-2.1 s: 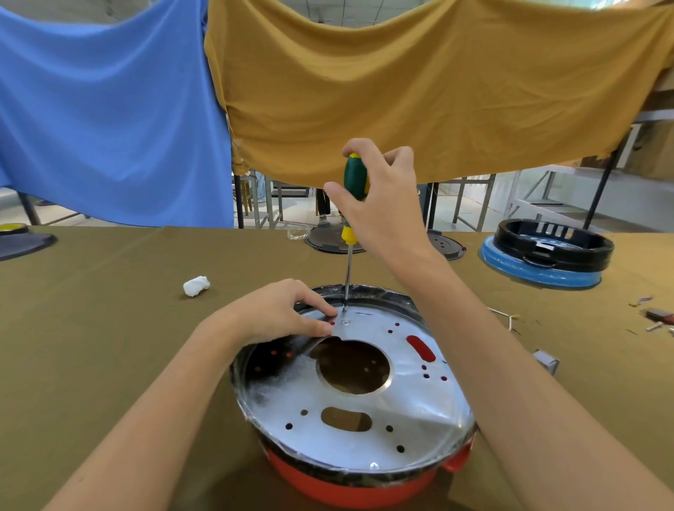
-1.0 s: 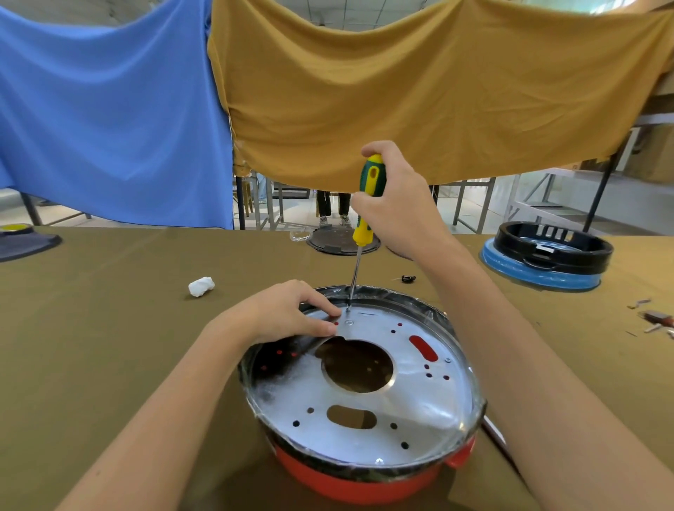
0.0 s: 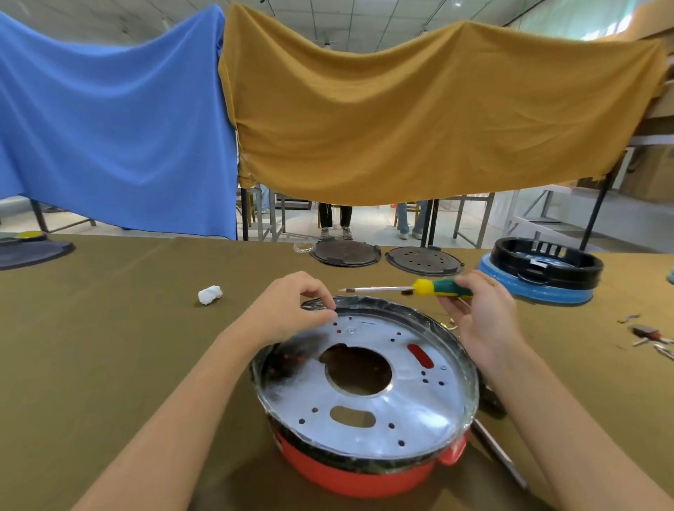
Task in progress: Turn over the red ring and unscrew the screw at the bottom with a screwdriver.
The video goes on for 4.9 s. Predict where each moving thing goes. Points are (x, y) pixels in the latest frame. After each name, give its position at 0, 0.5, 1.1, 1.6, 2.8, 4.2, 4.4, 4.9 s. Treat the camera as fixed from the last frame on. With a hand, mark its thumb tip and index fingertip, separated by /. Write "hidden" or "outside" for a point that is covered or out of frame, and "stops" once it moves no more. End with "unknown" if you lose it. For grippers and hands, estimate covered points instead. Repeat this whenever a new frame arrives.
green and yellow screwdriver: (423, 287) (417, 298) (427, 280) (408, 263) (432, 276) (536, 331) (507, 334) (444, 303)
red ring with metal plate: (364, 392) (364, 392) (364, 392) (364, 392) (364, 392) (347, 384) (357, 376) (393, 450)
small silver screw: (343, 290) (342, 306) hidden hidden hidden (541, 422) stops
left hand: (339, 314)/(336, 309) (338, 306)/(338, 310) (338, 297)/(340, 305) (340, 275)/(350, 285) (322, 298)/(330, 283) (280, 318)/(290, 327) (269, 318)/(276, 323) (300, 326)/(284, 360)
right hand: (454, 278)/(462, 267) (446, 288)/(454, 278) (465, 273)/(467, 279) (427, 285)/(415, 267) (400, 281)/(407, 286) (514, 349)/(529, 356) (460, 332)/(463, 355) (414, 333)/(434, 334)

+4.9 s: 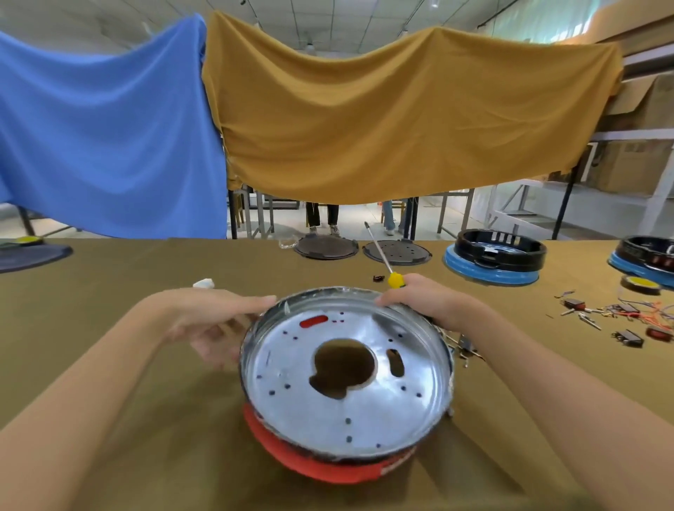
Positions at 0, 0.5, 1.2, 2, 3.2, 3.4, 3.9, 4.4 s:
green and yellow screwdriver: (396, 280) (385, 270) (379, 280) (377, 271) (376, 269) (372, 266) (363, 259) (342, 246)
red ring with metal plate: (345, 381) (341, 374) (329, 364) stops
left hand: (278, 300)/(267, 330) (295, 307)/(295, 319) (308, 300)/(308, 286) (327, 323)/(326, 307) stops
right hand: (373, 305)/(389, 306) (379, 280)/(387, 282) (379, 289)/(385, 272) (378, 248)/(388, 254) (377, 246)/(387, 250) (375, 244)/(384, 247) (355, 240)/(366, 236) (336, 202)/(355, 207)

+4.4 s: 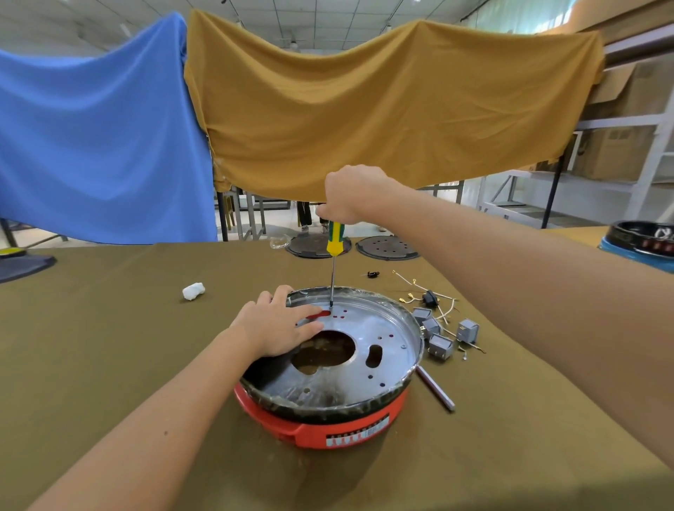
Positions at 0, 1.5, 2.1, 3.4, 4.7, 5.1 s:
right hand: (327, 198)/(346, 203) (314, 203)/(338, 207) (308, 207)/(338, 209) (325, 218)/(315, 215) (324, 224)/(323, 213) (336, 217)/(326, 211)

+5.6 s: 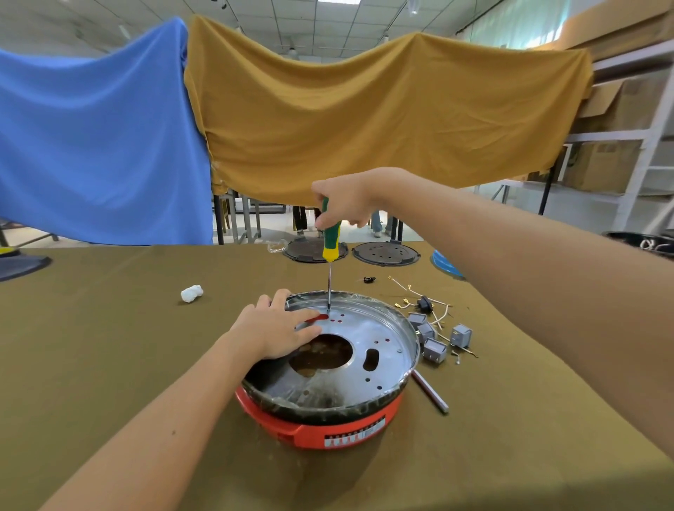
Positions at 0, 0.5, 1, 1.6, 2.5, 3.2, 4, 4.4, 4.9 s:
green and yellow screwdriver: (331, 250) (325, 250) (329, 250) (336, 249) (340, 249) (330, 250) (325, 251) (333, 251) (345, 255)
right hand: (318, 219)/(324, 213) (303, 210)/(329, 213) (313, 212)/(332, 215) (327, 219)/(334, 216) (322, 209)/(345, 212) (334, 227)/(319, 222) (315, 221)/(315, 221) (325, 225)/(326, 219) (347, 239)/(343, 226)

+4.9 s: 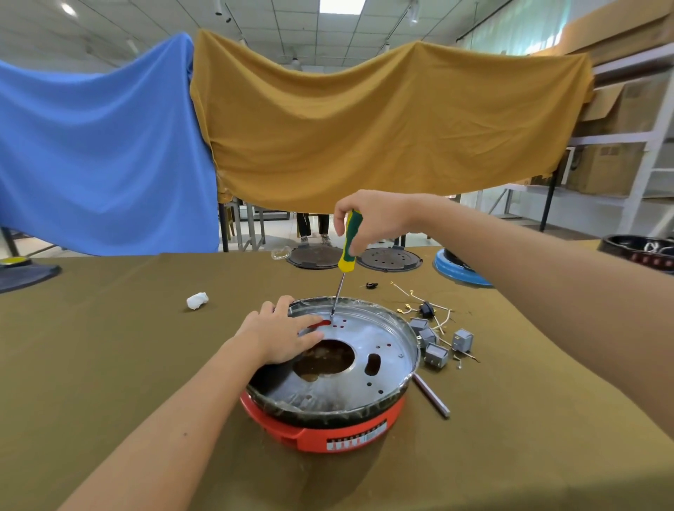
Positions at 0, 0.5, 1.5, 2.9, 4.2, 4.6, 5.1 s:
green and yellow screwdriver: (347, 261) (378, 268) (364, 288) (401, 284) (483, 326) (420, 342) (424, 304)
red ring with metal plate: (330, 373) (328, 373) (329, 375) (329, 375) (317, 368) (300, 352) (339, 386)
small silver screw: (333, 313) (337, 319) (292, 293) (363, 305) hidden hidden hidden
left hand: (322, 331)/(322, 315) (324, 332)/(320, 312) (286, 293)/(292, 301) (359, 311)/(354, 311) (252, 328)/(252, 342) (212, 341)/(224, 342) (257, 352)/(256, 360)
right hand: (349, 246)/(344, 234) (393, 252)/(389, 239) (392, 272)/(391, 275) (367, 308)/(386, 295) (460, 343)/(476, 343) (381, 343)/(396, 355) (409, 332)/(418, 325)

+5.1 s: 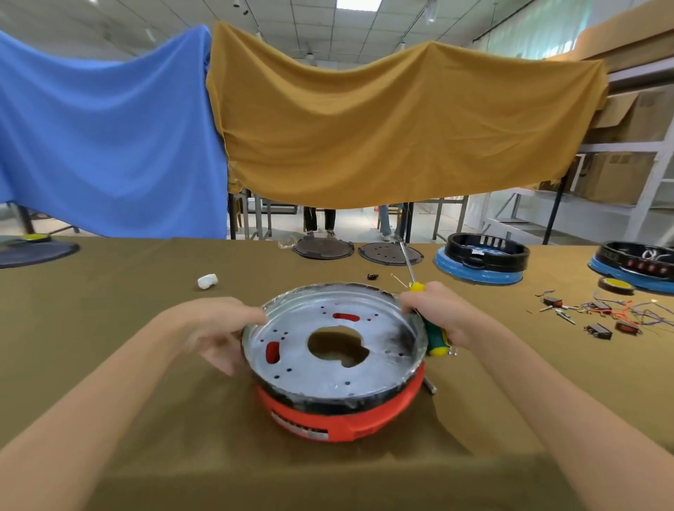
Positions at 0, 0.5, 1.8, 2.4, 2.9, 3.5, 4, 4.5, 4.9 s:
green and yellow screwdriver: (418, 291) (410, 275) (391, 272) (389, 274) (382, 271) (383, 269) (354, 249) stops
left hand: (262, 325)/(261, 334) (292, 313)/(290, 283) (328, 320)/(331, 306) (328, 320)/(332, 306) (328, 320)/(331, 306) (328, 321)/(332, 306) (331, 315)/(336, 304) stops
right hand: (403, 316)/(412, 310) (404, 286)/(405, 287) (400, 246)/(410, 251) (397, 248)/(406, 252) (389, 245)/(399, 248) (388, 244)/(399, 246) (337, 210)/(361, 215) (346, 208)/(363, 212) (345, 210)/(361, 215)

